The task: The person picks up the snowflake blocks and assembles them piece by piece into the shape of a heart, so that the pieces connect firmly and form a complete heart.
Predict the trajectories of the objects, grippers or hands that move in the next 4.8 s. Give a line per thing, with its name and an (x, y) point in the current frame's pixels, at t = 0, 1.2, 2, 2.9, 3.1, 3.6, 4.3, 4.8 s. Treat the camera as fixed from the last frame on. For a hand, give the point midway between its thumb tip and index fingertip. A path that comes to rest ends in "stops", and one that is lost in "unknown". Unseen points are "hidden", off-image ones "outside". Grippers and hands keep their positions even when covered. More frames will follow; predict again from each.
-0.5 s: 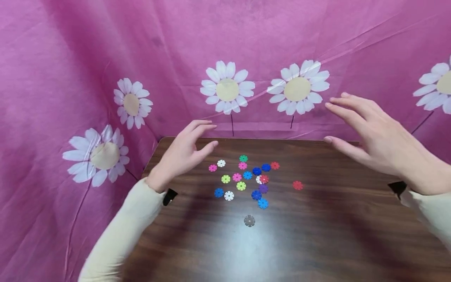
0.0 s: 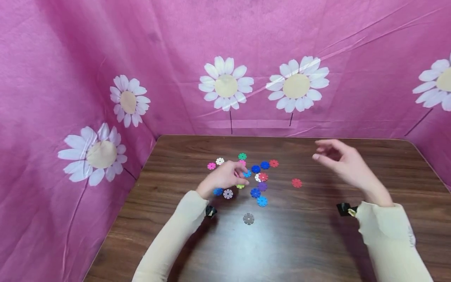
dark blue snowflake block: (255, 193) (255, 193) (257, 157) (256, 158) (256, 156) (245, 152) (248, 155) (251, 153)
red snowflake block: (297, 183) (298, 182) (265, 162) (265, 161) (265, 160) (254, 161) (237, 193) (237, 193)
purple snowflake block: (262, 186) (262, 186) (262, 186) (262, 186) (262, 186) (259, 185) (262, 177) (259, 161)
left hand: (253, 180) (259, 198) (261, 158) (263, 160) (262, 159) (254, 155) (255, 158) (258, 155)
right hand: (321, 151) (305, 185) (271, 167) (269, 165) (268, 164) (264, 189) (269, 179) (267, 165)

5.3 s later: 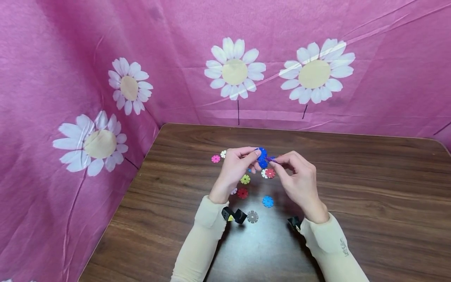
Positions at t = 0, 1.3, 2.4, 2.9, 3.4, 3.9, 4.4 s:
dark blue snowflake block: (261, 154) (252, 152) (264, 157) (265, 160) (258, 155) (257, 157) (252, 167)
purple snowflake block: (270, 159) (256, 156) (265, 164) (261, 162) (256, 160) (256, 160) (249, 172)
red snowflake block: (271, 173) (270, 171) (274, 156) (274, 159) (267, 154) (266, 154) (261, 167)
left hand: (267, 153) (260, 151) (270, 155) (272, 159) (263, 151) (261, 152) (258, 163)
right hand: (278, 164) (274, 174) (281, 159) (281, 164) (277, 162) (273, 176) (276, 177)

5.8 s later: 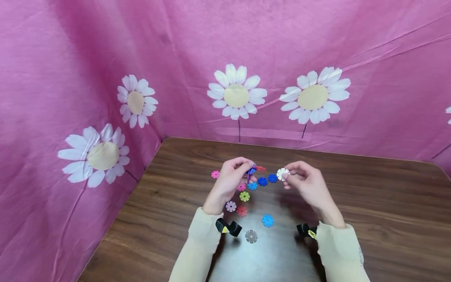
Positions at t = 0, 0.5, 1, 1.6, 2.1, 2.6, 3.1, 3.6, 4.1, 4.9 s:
dark blue snowflake block: (252, 170) (264, 167) (265, 169) (267, 170) (256, 157) (254, 154) (254, 153) (262, 155) (265, 157) (268, 169)
purple snowflake block: (249, 176) (261, 175) (262, 175) (264, 176) (257, 165) (258, 162) (259, 161) (269, 162) (272, 164) (277, 172)
red snowflake block: (261, 168) (274, 168) (274, 170) (275, 172) (263, 155) (260, 148) (259, 147) (267, 148) (272, 151) (266, 161)
white snowflake block: (283, 174) (286, 168) (285, 171) (284, 172) (273, 152) (267, 142) (266, 139) (276, 140) (282, 142) (270, 149)
light blue snowflake block: (268, 221) (268, 221) (268, 221) (268, 221) (268, 221) (266, 219) (266, 212) (281, 170) (281, 171) (287, 168)
left hand: (260, 166) (271, 163) (274, 164) (275, 165) (261, 152) (258, 152) (260, 151) (267, 155) (271, 158) (275, 166)
right hand: (288, 177) (293, 168) (290, 171) (288, 172) (276, 199) (273, 223) (270, 214) (288, 171) (288, 173) (294, 165)

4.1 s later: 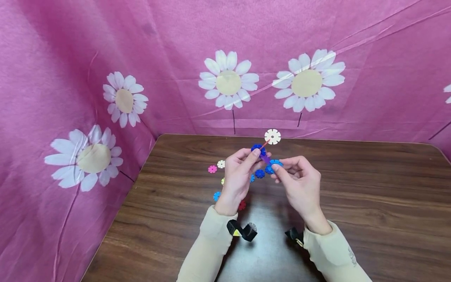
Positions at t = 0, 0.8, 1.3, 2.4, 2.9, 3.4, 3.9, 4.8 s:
dark blue snowflake block: (258, 151) (262, 163) (259, 163) (253, 160) (249, 155) hidden hidden hidden
purple snowflake block: (266, 158) (272, 166) (268, 163) (262, 160) (256, 153) hidden hidden hidden
red snowflake block: (265, 144) (260, 154) (257, 157) (247, 156) (242, 154) (244, 156) (246, 157) (237, 153)
white snowflake block: (272, 136) (260, 144) (255, 147) (242, 147) (236, 147) (240, 147) (242, 147) (232, 146)
light blue snowflake block: (275, 165) (281, 161) (278, 163) (270, 156) (264, 148) (269, 154) (271, 156) (259, 147)
red snowflake block: (278, 168) (278, 168) hidden (282, 176) (288, 154) (280, 157) (279, 160) (271, 149)
left hand: (265, 152) (269, 160) (278, 164) (270, 159) (265, 153) (268, 153) (270, 156) (262, 147)
right hand: (282, 166) (289, 158) (287, 159) (288, 178) (291, 158) (286, 159) (285, 162) (274, 169)

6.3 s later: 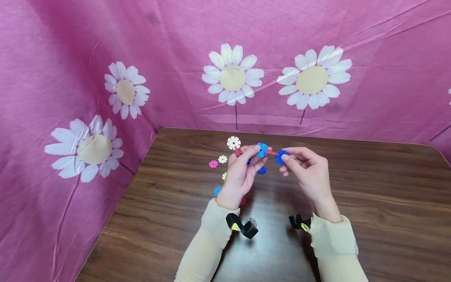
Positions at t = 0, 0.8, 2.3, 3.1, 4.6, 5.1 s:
dark blue snowflake block: (249, 161) (244, 156) (246, 159) (237, 156) stops
red snowflake block: (238, 152) (239, 152) (236, 148) (227, 146) stops
white snowflake block: (233, 143) (235, 144) (232, 140) (222, 138) stops
light blue snowflake block: (261, 150) (263, 151) (260, 147) (249, 144) (254, 147) (253, 146)
red snowflake block: (272, 153) (273, 155) (269, 152) (259, 147) (263, 151) (262, 149)
blue snowflake block: (282, 157) (281, 160) (279, 155) (271, 177) stops
dark blue snowflake block: (261, 170) (261, 170) (261, 170) (261, 170) (271, 153) (271, 151)
left hand: (263, 148) (264, 150) (259, 146) (247, 144) (254, 146) (253, 144)
right hand: (289, 155) (288, 156) (287, 154) (273, 172) (278, 150) (278, 149)

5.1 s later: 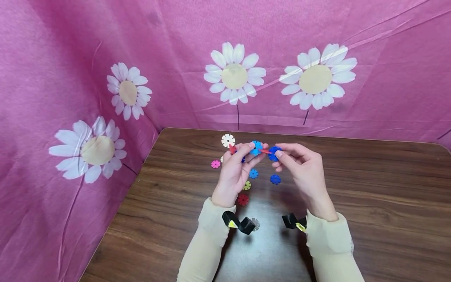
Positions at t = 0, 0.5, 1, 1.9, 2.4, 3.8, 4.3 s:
dark blue snowflake block: (243, 160) (241, 155) (229, 150) (229, 151) (232, 153) (228, 151) (226, 151)
red snowflake block: (233, 150) (231, 144) (218, 141) (218, 142) (222, 144) (218, 143) (215, 144)
white snowflake block: (228, 140) (226, 136) (213, 133) (214, 134) (218, 136) (213, 136) (210, 136)
light blue snowflake block: (256, 148) (254, 144) (240, 138) (241, 139) (244, 142) (240, 139) (236, 138)
red snowflake block: (266, 151) (263, 147) (249, 140) (250, 142) (254, 144) (248, 141) (245, 139)
dark blue snowflake block: (275, 154) (272, 150) (271, 173) stops
light blue snowflake block: (253, 174) (253, 174) (253, 174) (253, 171) (267, 149) (254, 142) (250, 138)
left hand: (257, 146) (254, 142) (237, 138) (240, 138) (247, 137) (240, 138) (236, 137)
right hand: (282, 151) (282, 148) (278, 171) (260, 175) (275, 149) unknown

